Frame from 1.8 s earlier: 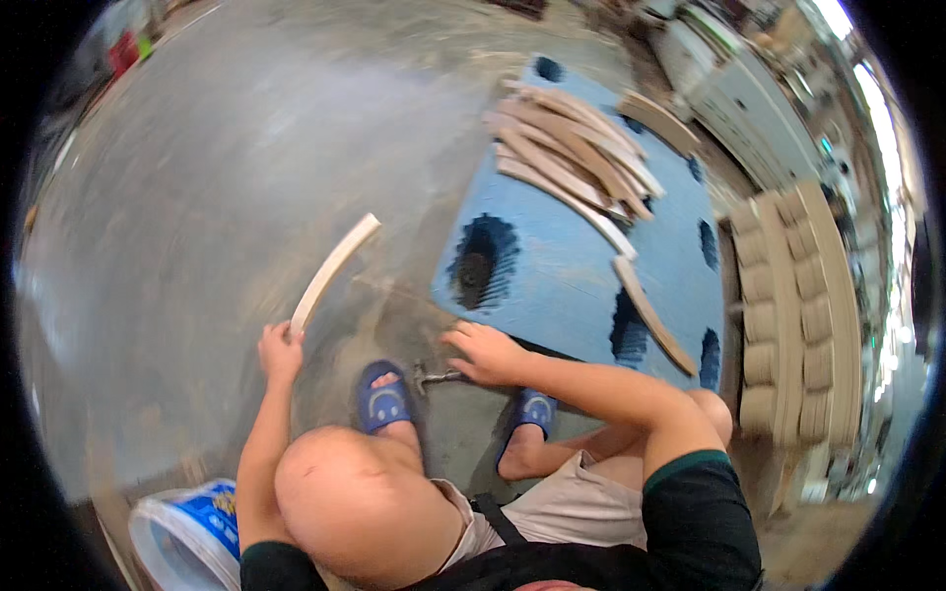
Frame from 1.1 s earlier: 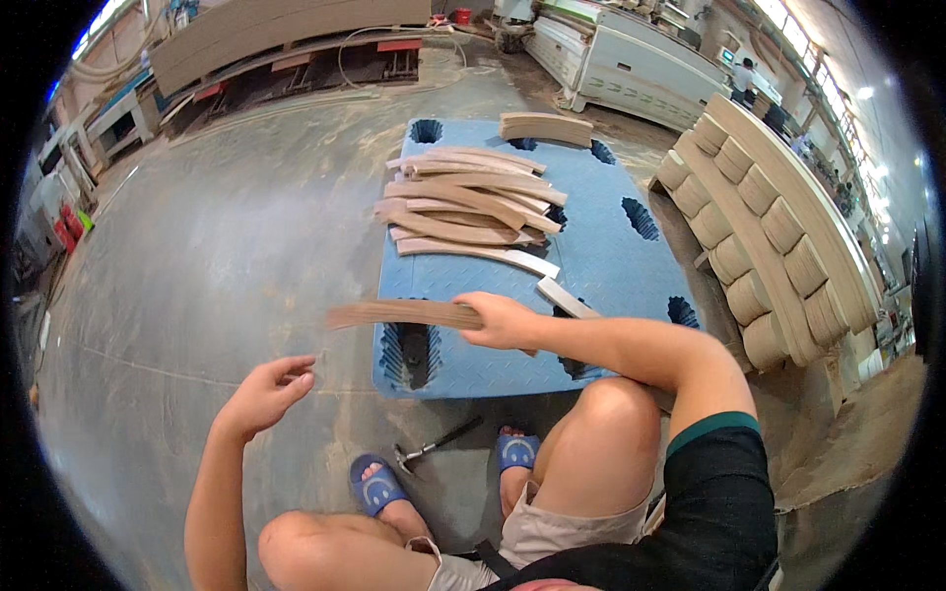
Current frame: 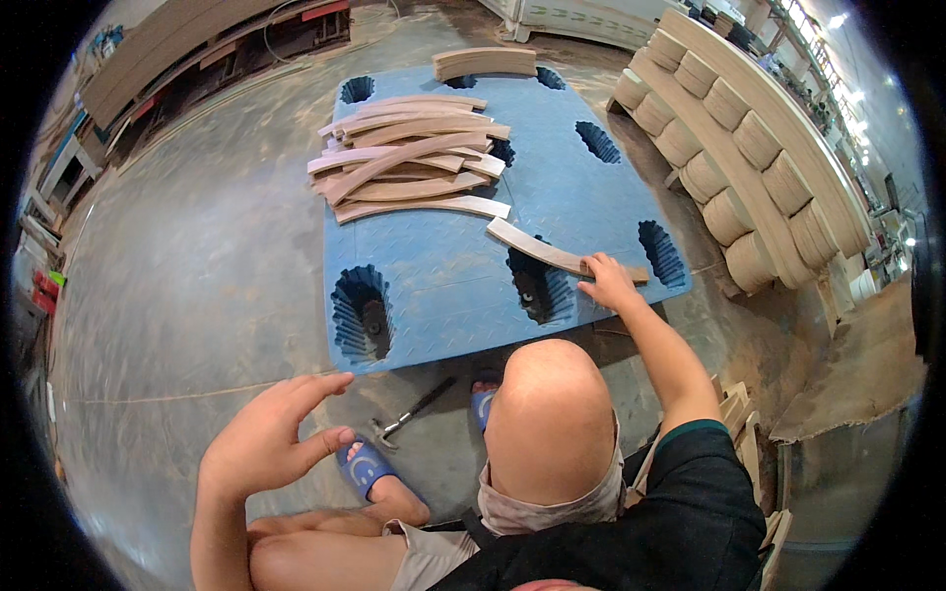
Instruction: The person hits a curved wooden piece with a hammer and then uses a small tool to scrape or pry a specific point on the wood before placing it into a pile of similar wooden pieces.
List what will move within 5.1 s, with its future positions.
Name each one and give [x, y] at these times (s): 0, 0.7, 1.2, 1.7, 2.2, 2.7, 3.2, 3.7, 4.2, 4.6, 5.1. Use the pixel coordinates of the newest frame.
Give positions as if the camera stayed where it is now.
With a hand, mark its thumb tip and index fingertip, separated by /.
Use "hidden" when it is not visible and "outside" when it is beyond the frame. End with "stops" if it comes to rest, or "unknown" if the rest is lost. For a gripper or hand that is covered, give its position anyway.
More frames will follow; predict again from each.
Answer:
curved wooden strip: [563, 259] [516, 252] [297, 332] [265, 338] [284, 314] [304, 294] [284, 303] [270, 313] [299, 350] [350, 371] [349, 381]
claw hammer with black grip: [412, 411] [412, 411] [412, 411] [412, 411] [412, 411] [412, 411] [412, 411] [412, 411] [412, 411] [430, 417] [432, 419]
left hand: [348, 440]/[346, 378] [349, 424]/[340, 360] [302, 373]/[267, 307] [263, 393]/[241, 353] [265, 398]/[240, 358] [277, 399]/[253, 360] [264, 417]/[264, 363] [243, 429]/[290, 396] [276, 398]/[308, 400] [327, 415]/[357, 415] [334, 408]/[360, 420]
right hand: [581, 287]/[585, 261] [529, 264]/[522, 240] [366, 300]/[311, 272] [363, 266]/[333, 185] [375, 198]/[358, 198] [374, 208]/[358, 191] [375, 186]/[363, 188] [366, 210]/[380, 207] [437, 389]/[420, 380] [451, 407]/[434, 401] [455, 408]/[445, 400]

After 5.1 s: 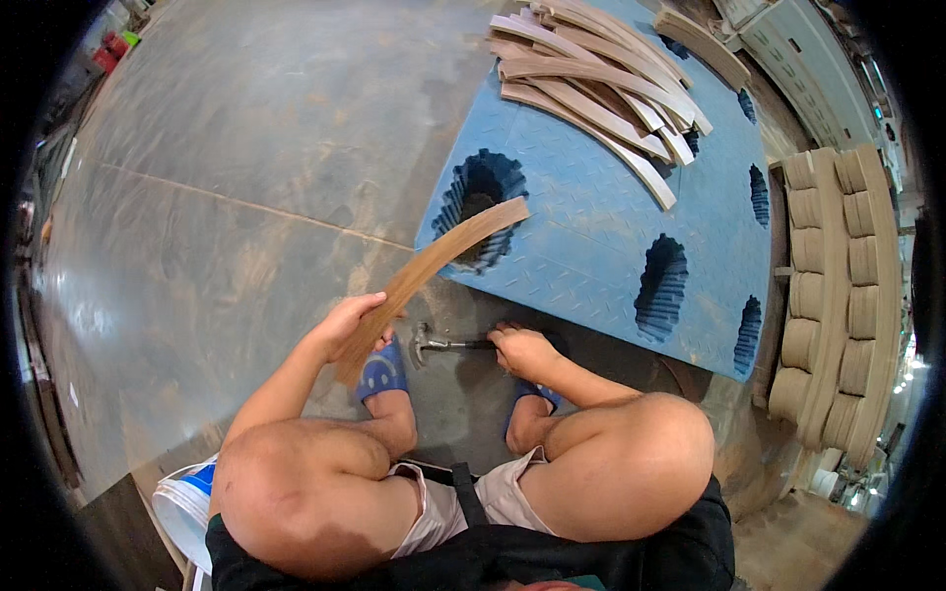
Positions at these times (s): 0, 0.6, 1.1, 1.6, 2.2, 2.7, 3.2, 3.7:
claw hammer with black grip: [467, 344] [545, 298] [561, 253] [550, 263] [548, 263] [548, 263] [559, 243] [548, 257]
left hand: [382, 291]/[402, 314] [398, 307]/[406, 322] stops
right hand: [500, 351]/[495, 337] [552, 322]/[557, 323] [571, 282]/[575, 284] [561, 286]/[565, 280] [564, 282]/[569, 275] [563, 284]/[570, 277] [570, 272]/[569, 277] [564, 279]/[568, 277]

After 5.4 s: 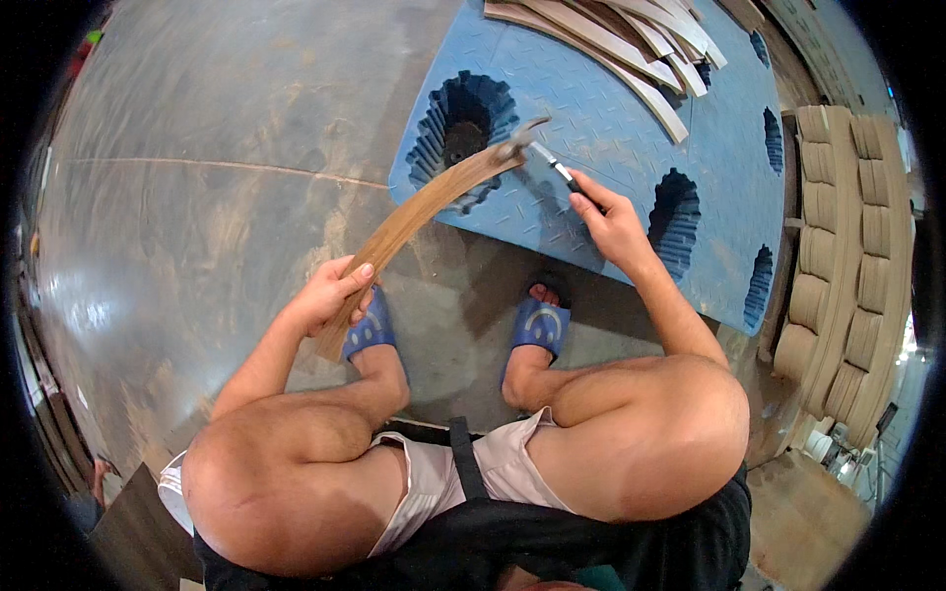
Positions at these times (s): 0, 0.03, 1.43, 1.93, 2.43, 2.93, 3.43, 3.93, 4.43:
claw hammer with black grip: [560, 170] [557, 171] [565, 170] [569, 165] [519, 195] [552, 172] [554, 176] [543, 188] [541, 190]
right hand: [571, 197]/[567, 170] [569, 198]/[564, 172] [571, 198]/[570, 170] [573, 195]/[573, 168] [537, 222]/[532, 196] [566, 201]/[563, 176] [571, 211]/[571, 175] [563, 224]/[562, 188] [564, 224]/[560, 188]

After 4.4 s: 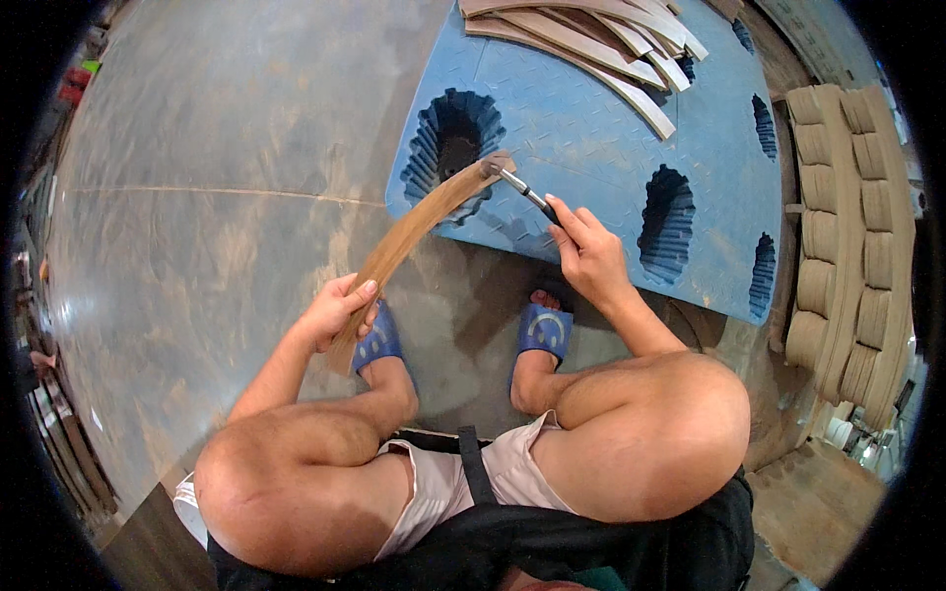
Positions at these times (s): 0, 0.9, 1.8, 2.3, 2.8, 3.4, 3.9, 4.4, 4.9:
curved wooden strip: [401, 239] [406, 239] [417, 235] [454, 187] [459, 191] [456, 199] [464, 191] [462, 187] [465, 183]
claw hammer with black grip: [532, 197] [536, 195] [553, 186] [537, 204] [499, 189] [442, 176] [471, 189] [466, 194] [479, 197]
left hand: [375, 278]/[377, 295] [380, 278]/[385, 295] [369, 329]/[383, 319] [421, 238]/[424, 246] [430, 237]/[430, 247] [439, 235]/[438, 247] [436, 230]/[437, 248] [431, 210]/[433, 253] [433, 211]/[430, 253]
right hand: [557, 228]/[550, 193] [562, 224]/[554, 192] [567, 218]/[566, 184] [555, 233]/[551, 199] [537, 167]/[552, 168] [433, 130]/[451, 128] [516, 177]/[510, 166] [505, 186]/[505, 175] [516, 197]/[514, 183]

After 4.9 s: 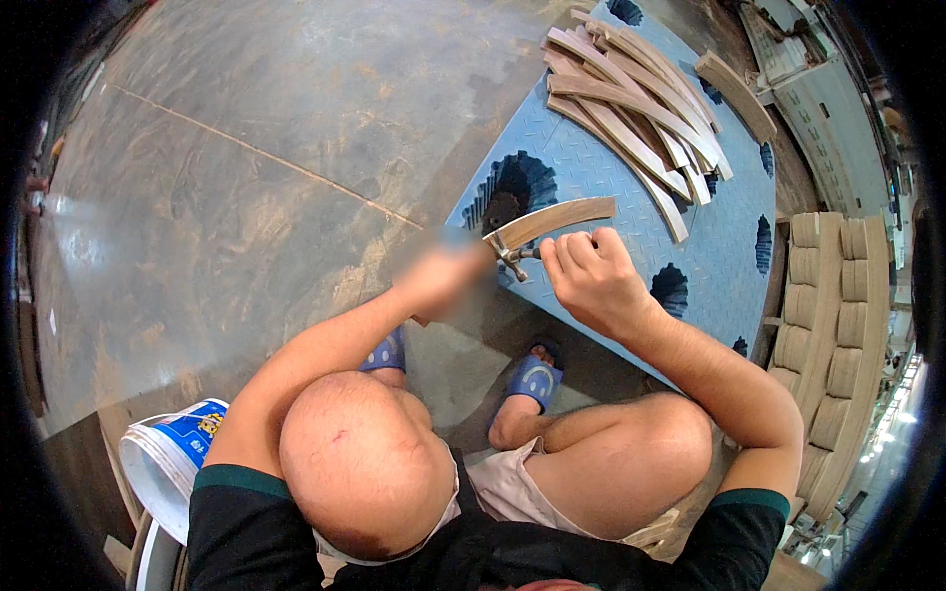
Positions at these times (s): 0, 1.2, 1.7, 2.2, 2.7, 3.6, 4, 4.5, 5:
claw hammer with black grip: [537, 253] [570, 233] [551, 281] [541, 283] [540, 280] [551, 278] [559, 268] [550, 273] [534, 279]
left hand: [475, 251]/[459, 287] [474, 266]/[463, 280] [474, 267]/[465, 284] [478, 278]/[471, 294] stops
right hand: [565, 261]/[567, 250] [588, 252]/[594, 240] [556, 309]/[556, 299] [551, 309]/[551, 275] [556, 308]/[554, 275] [559, 303]/[564, 272] [565, 296]/[561, 272] [556, 310]/[559, 277] [551, 312]/[550, 280]

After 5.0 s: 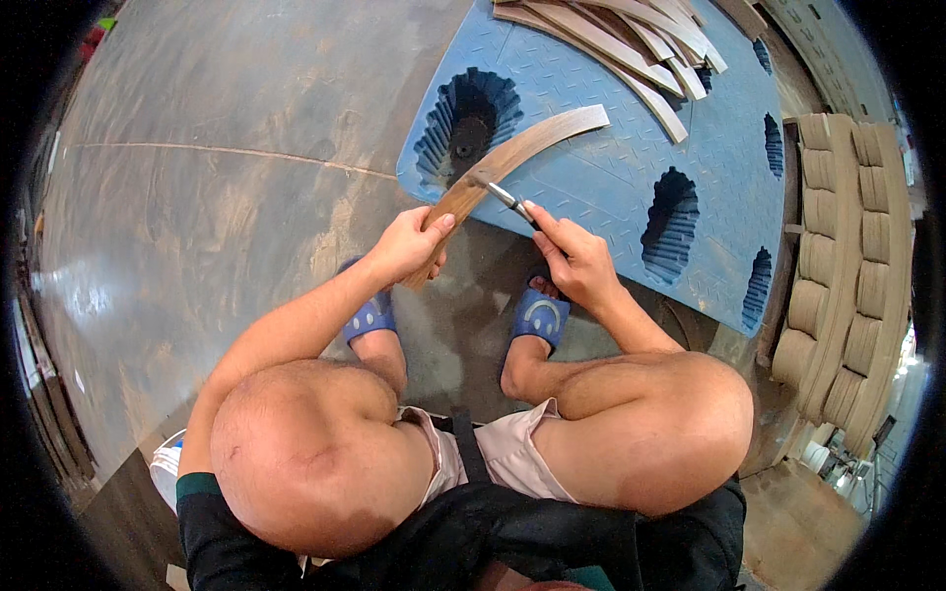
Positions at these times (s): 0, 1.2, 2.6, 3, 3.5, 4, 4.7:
curved wooden strip: [491, 167] [495, 169] [497, 166] [506, 154] [329, 118] [320, 202] [324, 204]
claw hammer with black grip: [514, 204] [519, 208] [527, 197] [540, 192] [526, 70] [346, 179] [341, 240]
left hand: [454, 212]/[447, 234] [456, 211]/[449, 232] [455, 213]/[450, 231] [471, 208]/[465, 220] [318, 165]/[308, 152] [312, 261]/[290, 239] [300, 274]/[287, 253]
right hand: [541, 239]/[532, 202] [542, 239]/[534, 205] [553, 231]/[546, 196] [567, 221]/[551, 190] [580, 89]/[541, 49] [366, 200]/[368, 186] [361, 252]/[353, 234]

